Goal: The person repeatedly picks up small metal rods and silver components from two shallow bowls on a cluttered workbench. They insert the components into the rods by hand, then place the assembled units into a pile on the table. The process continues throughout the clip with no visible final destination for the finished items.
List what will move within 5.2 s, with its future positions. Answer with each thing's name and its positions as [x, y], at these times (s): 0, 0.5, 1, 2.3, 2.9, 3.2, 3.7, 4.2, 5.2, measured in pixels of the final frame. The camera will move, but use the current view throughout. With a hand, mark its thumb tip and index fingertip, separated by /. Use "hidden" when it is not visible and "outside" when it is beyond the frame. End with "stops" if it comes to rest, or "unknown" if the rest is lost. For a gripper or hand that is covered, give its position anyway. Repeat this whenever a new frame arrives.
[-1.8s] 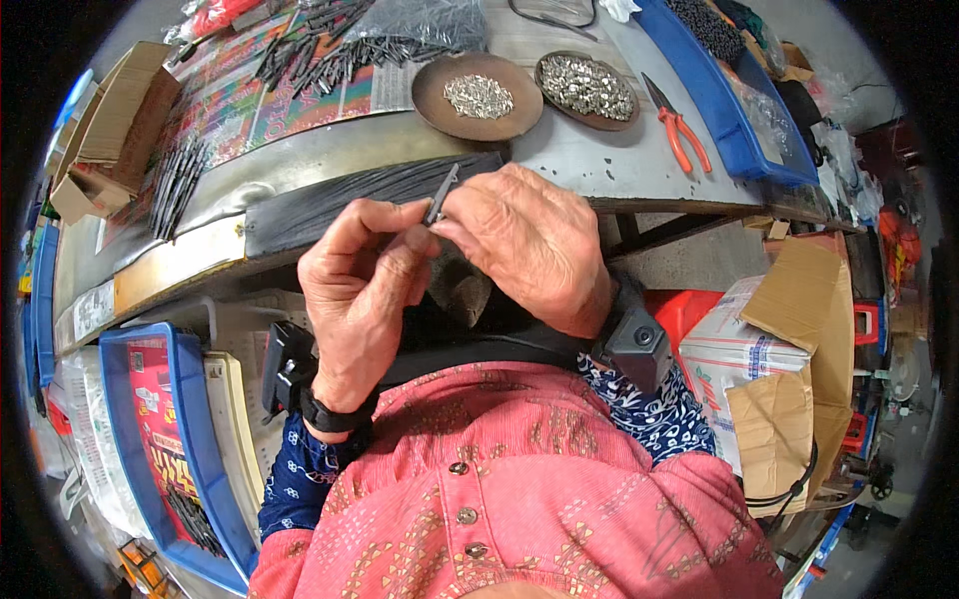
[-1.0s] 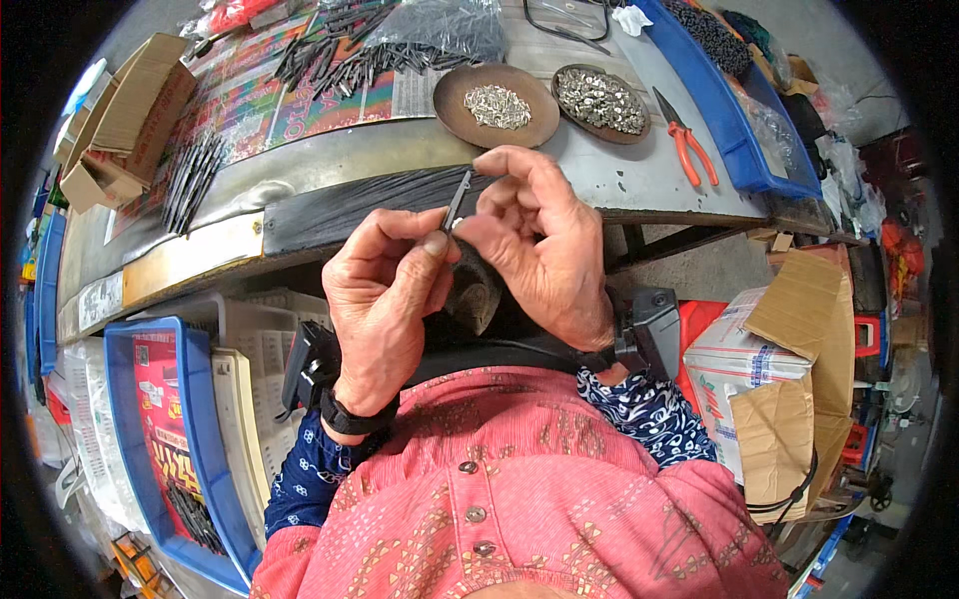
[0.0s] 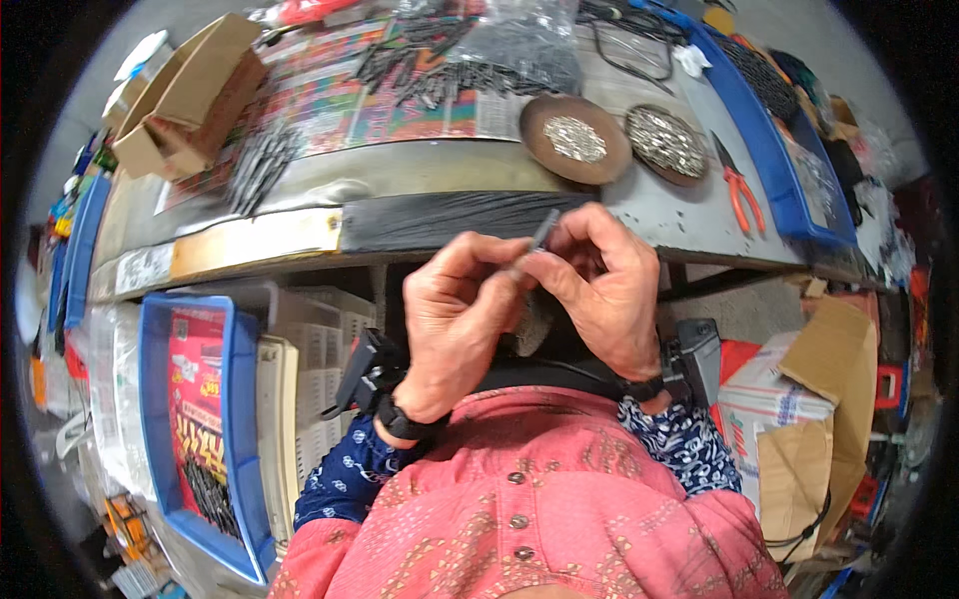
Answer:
dark metal rod assembly: [538, 240] [535, 229] [541, 218] [450, 215] [516, 219] [530, 230] [433, 215] [278, 148] hidden
left hand: [517, 268]/[526, 252] [515, 261]/[521, 247] [520, 259]/[524, 246] [426, 240]/[441, 224] [487, 244]/[492, 233] [500, 266]/[508, 248] [411, 229]/[413, 211] [273, 173]/[274, 167] [319, 165]/[317, 156]
right hand: [522, 252]/[555, 244] [515, 249]/[541, 244] [521, 227]/[544, 243] [538, 215]/[567, 225] [518, 247]/[541, 240] [507, 250]/[532, 247] [494, 244]/[518, 236] [580, 189]/[597, 160] [578, 193]/[590, 160]

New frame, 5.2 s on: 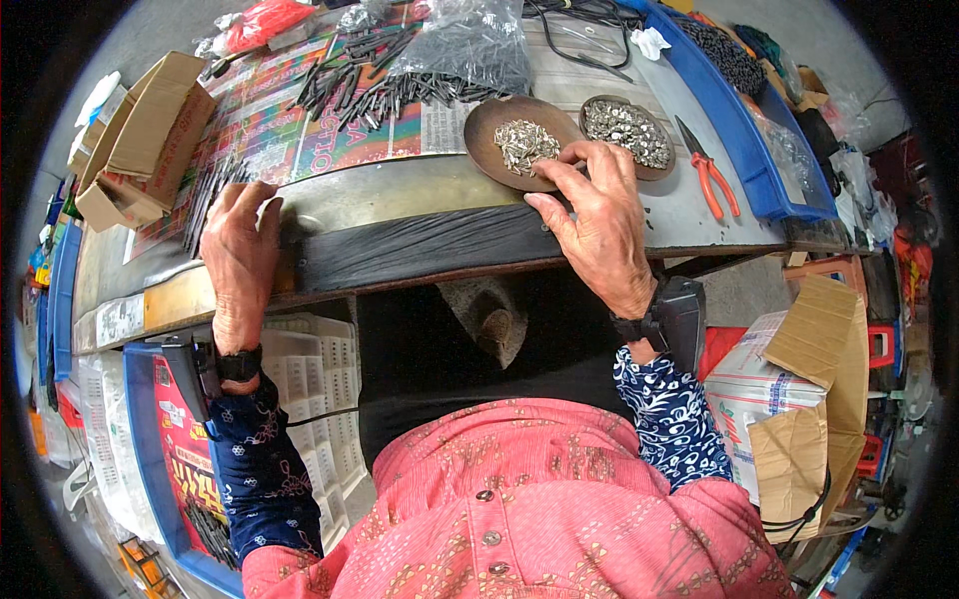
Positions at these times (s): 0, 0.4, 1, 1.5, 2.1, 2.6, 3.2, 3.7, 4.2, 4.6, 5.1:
dark slotted metal rod: hidden hidden hidden hidden [386, 126] [452, 248] [462, 267] [459, 269] [463, 267] stops
tiny silver pin: hidden hidden [538, 181] [540, 187] [539, 196] [486, 232] [476, 244] [476, 247] [476, 245] [484, 242] [476, 249]
left hand: [270, 202]/[267, 192] [305, 188]/[301, 179] [341, 101]/[339, 102] [351, 96]/[344, 95] [368, 145]/[371, 141] [444, 283]/[447, 256] [454, 305]/[457, 266] [453, 309]/[446, 263] [454, 312]/[451, 266] [465, 321]/[462, 275] [463, 319]/[456, 273]
right hand: [536, 200]/[546, 164] [534, 196]/[546, 174] [547, 186]/[557, 181] [552, 191]/[562, 183] [549, 201]/[559, 193] [510, 245]/[502, 226] [489, 247]/[491, 226] [488, 249]/[490, 232] [485, 250]/[499, 225] [490, 247]/[494, 227] [484, 257]/[491, 243]

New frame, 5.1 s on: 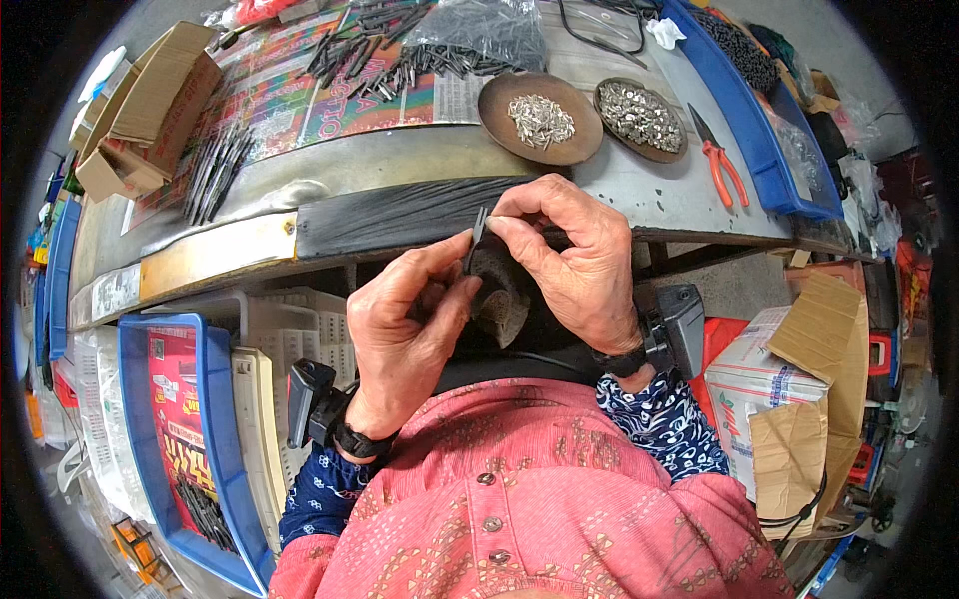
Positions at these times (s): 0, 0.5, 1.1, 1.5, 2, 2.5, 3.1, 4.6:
dark slotted metal rod: [475, 241] [476, 240] [456, 221] hidden hidden hidden hidden [448, 240]
left hand: [469, 290]/[464, 242] [468, 290]/[465, 242] [456, 236]/[458, 227] [393, 222]/[394, 223] [386, 227]/[383, 237] [386, 229]/[384, 236] [386, 227]/[386, 237] [436, 247]/[445, 249]
right hand: [494, 225]/[502, 211] [492, 218]/[496, 209] [466, 218]/[462, 208] [420, 133]/[427, 129] [387, 97]/[368, 83] [405, 99]/[409, 96] [438, 94]/[430, 84] [466, 194]/[463, 187]

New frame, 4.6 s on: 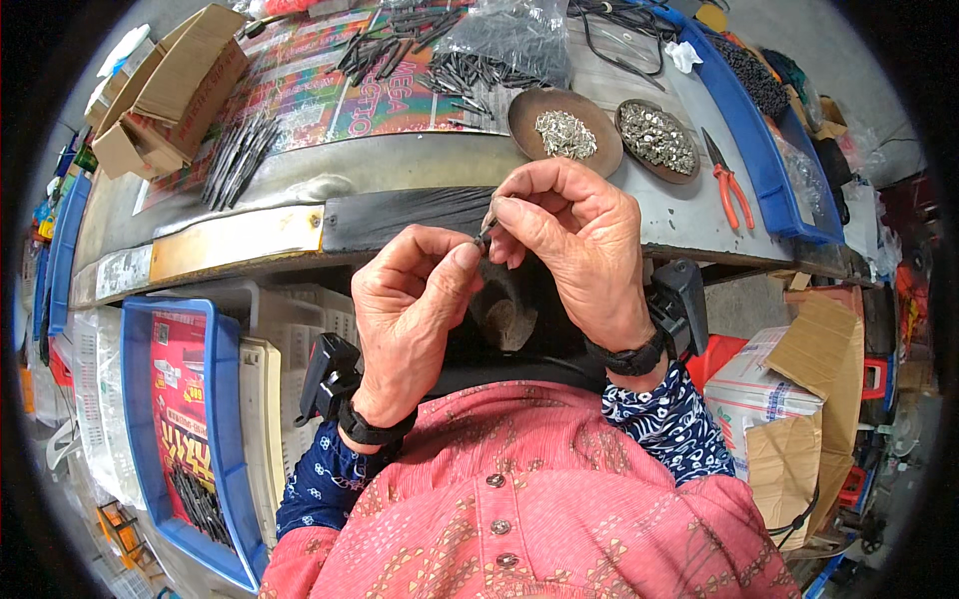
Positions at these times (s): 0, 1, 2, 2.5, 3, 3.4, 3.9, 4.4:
dark slotted metal rod: [479, 244] [486, 236] [486, 174] [493, 178] [495, 176] [490, 174] [510, 198] [533, 214]
red-handled pliers: [722, 175] [722, 175] [730, 172] [577, 160] [697, 148] [687, 144] [727, 182] [729, 179]
left hand: [468, 250]/[474, 253] [474, 247]/[476, 254] [479, 187]/[482, 186] [480, 189]/[484, 185] [483, 188]/[487, 189] [481, 188]/[484, 186] [497, 209]/[500, 211] [517, 231]/[516, 224]
right hand: [502, 202]/[497, 195] [501, 215]/[503, 198] [727, 180]/[746, 172] [595, 188]/[601, 163] [614, 176]/[628, 150] [668, 167]/[688, 166] [716, 187]/[732, 193] [656, 184]/[676, 160]

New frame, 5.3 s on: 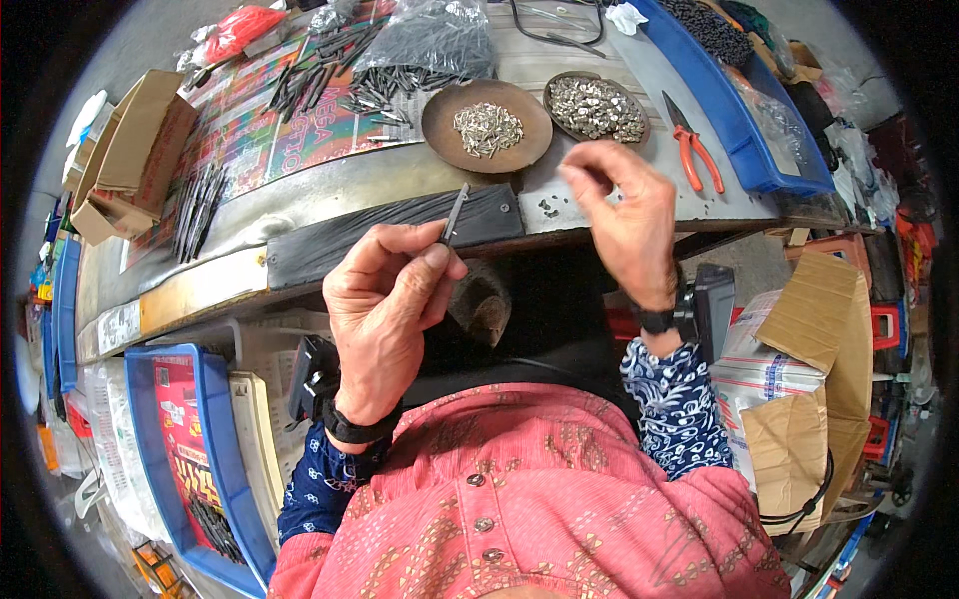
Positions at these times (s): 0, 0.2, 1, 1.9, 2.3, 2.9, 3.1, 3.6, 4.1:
dark slotted metal rod: [454, 217] [456, 218] [455, 234] [433, 232] stops
small silver clip: [560, 169] [493, 224] [450, 252] [433, 252] [430, 252] [428, 254] [430, 257] [430, 260] hidden
left hand: [437, 252]/[442, 229] [441, 256]/[445, 234] [438, 273]/[444, 248] [418, 270]/[423, 246] [415, 273]/[418, 251] [417, 272]/[420, 251] [418, 276]/[422, 255] [412, 279]/[416, 257] [413, 279]/[415, 268]
right hand: [571, 171]/[573, 165] [509, 230]/[509, 219] [458, 258]/[461, 241] [443, 258]/[446, 237] [436, 253]/[442, 241] [425, 257]/[450, 212] [418, 241]/[456, 160] [403, 275]/[433, 178] [411, 259]/[443, 260]

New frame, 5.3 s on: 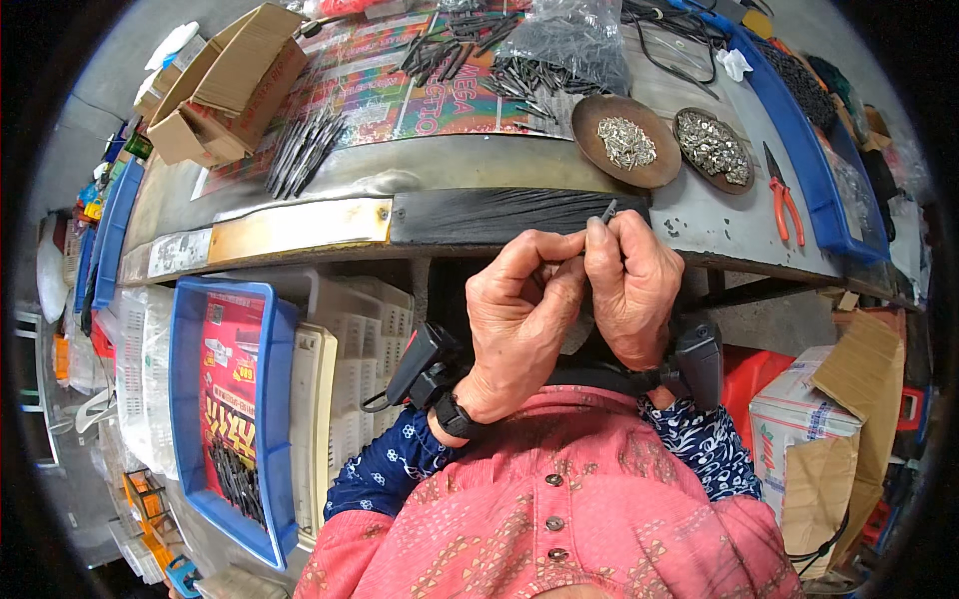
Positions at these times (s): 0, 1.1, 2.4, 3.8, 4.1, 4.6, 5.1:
dark slotted metal rod: [605, 217] [545, 183] [303, 141] hidden hidden hidden hidden
dark slotted metal rod: hidden hidden hidden hidden [438, 78] [430, 98] [506, 178]
left hand: [578, 264]/[586, 243] [512, 213]/[527, 203] [296, 145]/[293, 143] [436, 76]/[424, 70] [434, 82]/[421, 78] [410, 90]/[404, 80] [489, 184]/[484, 169]
right hand: [582, 228]/[601, 251] [596, 207]/[618, 220] [628, 193]/[638, 163] [640, 188]/[648, 180] [647, 185]/[659, 179] [650, 192]/[659, 185] [628, 204]/[632, 190]

